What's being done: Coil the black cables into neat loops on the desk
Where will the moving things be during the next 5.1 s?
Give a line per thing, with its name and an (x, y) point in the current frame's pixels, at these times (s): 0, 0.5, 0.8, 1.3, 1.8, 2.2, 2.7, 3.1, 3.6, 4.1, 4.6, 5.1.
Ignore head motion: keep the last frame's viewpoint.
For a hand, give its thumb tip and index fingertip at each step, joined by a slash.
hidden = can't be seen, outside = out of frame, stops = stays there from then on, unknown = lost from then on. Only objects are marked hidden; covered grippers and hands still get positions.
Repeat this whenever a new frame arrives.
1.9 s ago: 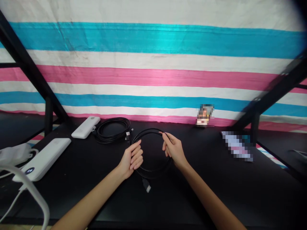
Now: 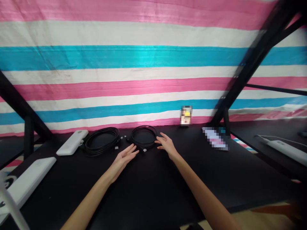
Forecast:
black cable: (102, 139) (102, 139) (102, 139) (103, 138) (102, 134) (103, 137) (103, 136) (103, 137) (78, 120) (133, 175) (136, 176) (128, 177)
left hand: (135, 154)/(136, 143) (130, 154)/(136, 153) (115, 145)/(116, 139) (112, 148)/(113, 146) (106, 140)/(106, 141) (113, 149)/(109, 146) (107, 142)/(105, 140) (104, 141)/(105, 141) (70, 115)/(73, 110) (136, 184)/(140, 185) (128, 152)/(131, 146) (119, 148)/(122, 146)
right hand: (157, 137)/(159, 132) (153, 140)/(150, 138) (142, 155)/(140, 153) (144, 154)/(141, 150) (146, 149)/(144, 151) (145, 151)/(143, 152) (144, 152)/(143, 153) (143, 153)/(142, 155) (142, 153)/(140, 155) (142, 147)/(138, 148) (144, 143)/(139, 143) (143, 145)/(139, 148)

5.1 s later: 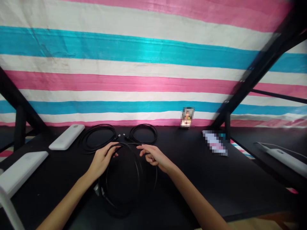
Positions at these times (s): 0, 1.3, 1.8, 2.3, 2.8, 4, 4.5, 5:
black cable: (124, 178) (161, 165) (151, 163) (148, 171) (156, 169) (148, 168) (142, 169) (142, 169)
left hand: (116, 147)/(120, 144) (107, 157)/(109, 169) (96, 143)/(94, 155) (106, 150)/(106, 159) (90, 163)/(97, 163) (76, 164)/(79, 167) unknown
right hand: (142, 146)/(137, 148) (226, 169)/(216, 158) (203, 169)/(195, 167) (205, 173)/(196, 168) (224, 171)/(215, 166) (208, 172)/(199, 164) (194, 192)/(187, 179) (214, 170)/(203, 162)

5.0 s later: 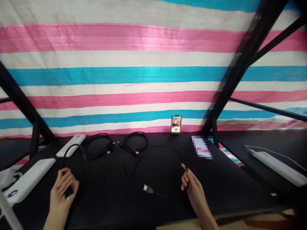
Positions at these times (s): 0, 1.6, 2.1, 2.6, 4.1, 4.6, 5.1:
black cable: (130, 171) (144, 169) (156, 165) (157, 171) hidden (97, 182) (115, 171)
right hand: (187, 171)/(182, 165) (193, 170)/(190, 168) unknown

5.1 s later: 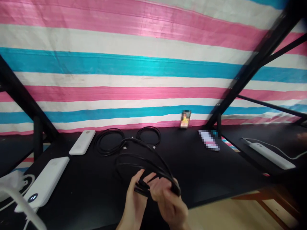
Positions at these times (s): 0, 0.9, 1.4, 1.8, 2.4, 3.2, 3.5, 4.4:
black cable: (146, 167) (172, 176) (179, 180) (170, 168) (157, 186) (150, 173) (155, 152) (152, 134)
left hand: (139, 174)/(143, 169) (159, 172)/(148, 155) (162, 171)/(153, 159) (150, 166)/(141, 156) (128, 169)/(136, 167) (132, 170)/(127, 192) (143, 150)/(142, 162) (145, 137)/(135, 137)

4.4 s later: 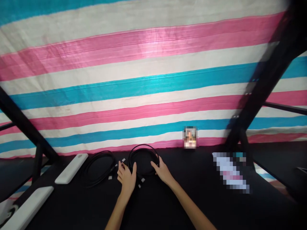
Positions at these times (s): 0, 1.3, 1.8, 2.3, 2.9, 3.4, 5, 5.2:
black cable: (100, 168) (96, 180) outside outside outside outside outside outside
left hand: (134, 164)/(125, 163) (109, 183)/(109, 182) outside unknown
right hand: (152, 161)/(155, 155) (162, 162)/(162, 161) (138, 211)/(138, 209) outside/(154, 215) outside/(144, 216) (157, 227)/outside outside/(150, 211) outside

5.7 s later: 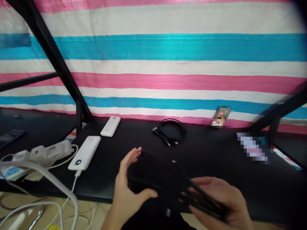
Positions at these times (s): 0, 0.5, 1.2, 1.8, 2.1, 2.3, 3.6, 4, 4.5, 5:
black cable: (175, 182) (160, 176) (184, 205) (190, 200) (181, 194) (179, 190) (154, 163) (175, 163) (180, 129) (178, 129)
left hand: (152, 182)/(133, 151) (146, 167)/(146, 169) (146, 166)/(131, 157) (169, 190)/(156, 209) (168, 181)/(153, 198) (166, 183)/(154, 195) (136, 156)/(132, 177) (165, 162)/(161, 170) (170, 132)/(168, 133) (169, 130)/(162, 125)
right hand: (192, 206)/(194, 197) (170, 169)/(165, 157) (199, 224)/(189, 202) (215, 181)/(198, 171) (192, 185)/(189, 166) (189, 172)/(181, 168) (172, 156)/(177, 172) (191, 149)/(194, 162) (193, 137)/(192, 142) (191, 131)/(186, 129)

